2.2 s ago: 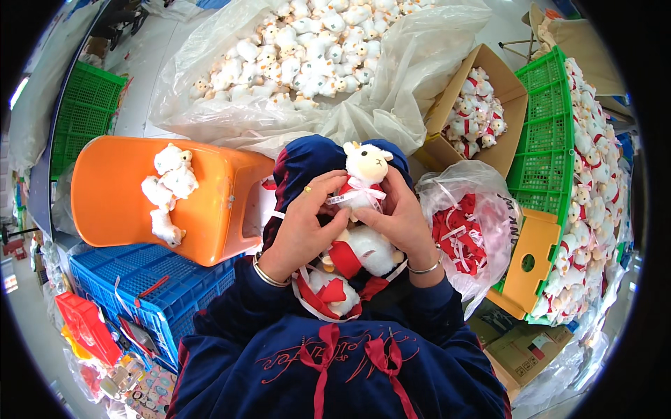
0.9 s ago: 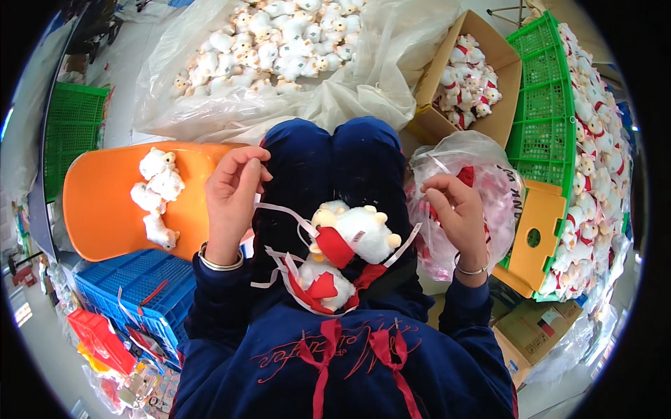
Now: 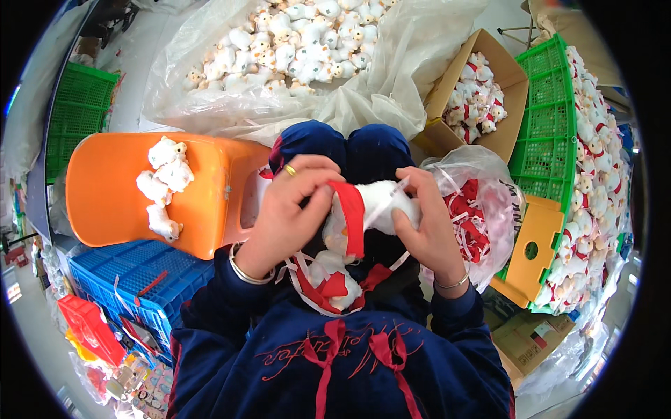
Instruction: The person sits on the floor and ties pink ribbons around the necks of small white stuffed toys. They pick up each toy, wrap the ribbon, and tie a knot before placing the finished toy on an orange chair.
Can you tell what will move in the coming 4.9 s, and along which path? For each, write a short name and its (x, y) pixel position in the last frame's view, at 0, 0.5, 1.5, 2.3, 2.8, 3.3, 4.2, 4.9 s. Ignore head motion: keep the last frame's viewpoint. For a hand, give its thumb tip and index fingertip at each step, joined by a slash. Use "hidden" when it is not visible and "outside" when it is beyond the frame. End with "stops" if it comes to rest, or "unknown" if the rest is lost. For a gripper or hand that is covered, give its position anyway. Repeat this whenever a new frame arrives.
white plush lamb: (375, 206) (363, 198) (345, 200) (342, 190) (334, 204) (379, 254) (370, 222) (366, 208)
red cape with pink ribbons: (351, 213) (326, 149) (386, 171) (376, 182) (381, 167) (377, 180) hidden hidden
left hand: (329, 191)/(338, 183) (315, 169)/(317, 169) (337, 213)/(348, 182) (331, 191)/(340, 176) (316, 212)/(331, 168) (363, 275)/(382, 230) (366, 239)/(370, 204) (364, 220)/(363, 193)
right hand: (396, 218)/(400, 179) (373, 220)/(382, 183) (373, 187)/(367, 167) (383, 174)/(378, 169) (409, 151)/(403, 154) (381, 184)/(371, 191) (384, 206)/(373, 197) (386, 198)/(385, 190)

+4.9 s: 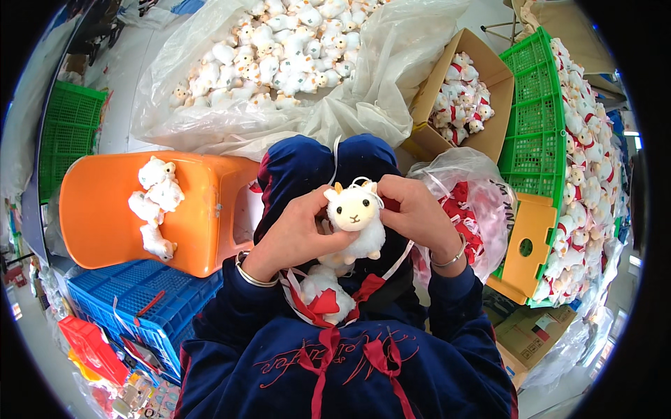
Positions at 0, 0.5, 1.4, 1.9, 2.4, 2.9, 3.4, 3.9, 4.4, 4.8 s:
white plush lamb: (355, 220) (348, 205) (362, 216) (338, 183) (341, 170) (335, 166) (337, 169) (341, 170) stops
red cape with pink ribbons: hidden hidden (335, 223) (360, 183) (321, 178) (342, 156) (338, 154) (335, 150) (340, 152) (352, 151)
left hand: (353, 233)/(351, 206) (348, 213)/(342, 192) (356, 231)/(344, 213) (332, 194)/(321, 189) (335, 178)/(325, 171) (327, 163)/(317, 162) (334, 161)/(338, 146) (344, 156)/(348, 144) (345, 156)/(341, 150) (342, 157)/(339, 150)
right hand: (375, 208)/(374, 201) (375, 203)/(369, 200) (377, 234)/(389, 223) (348, 197)/(366, 192) (357, 173)/(362, 166) (346, 161)/(348, 155) (346, 162)/(347, 159) (345, 150)/(341, 147) (352, 150)/(343, 142) (357, 143)/(360, 140)

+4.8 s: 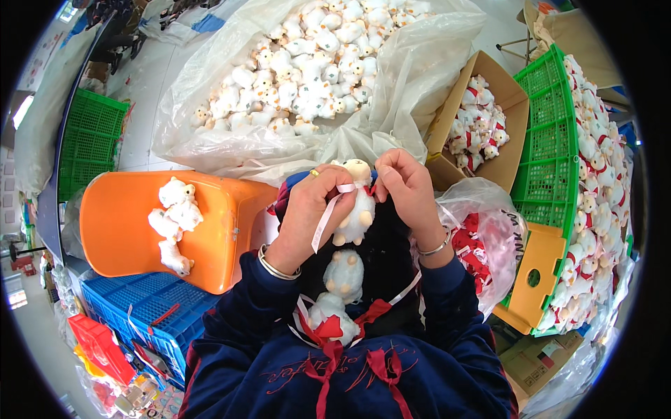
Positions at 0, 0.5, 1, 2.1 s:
right hand: (368, 181)/(371, 178) (362, 182)/(365, 176) (381, 163)/(377, 164) (381, 169)/(383, 191)

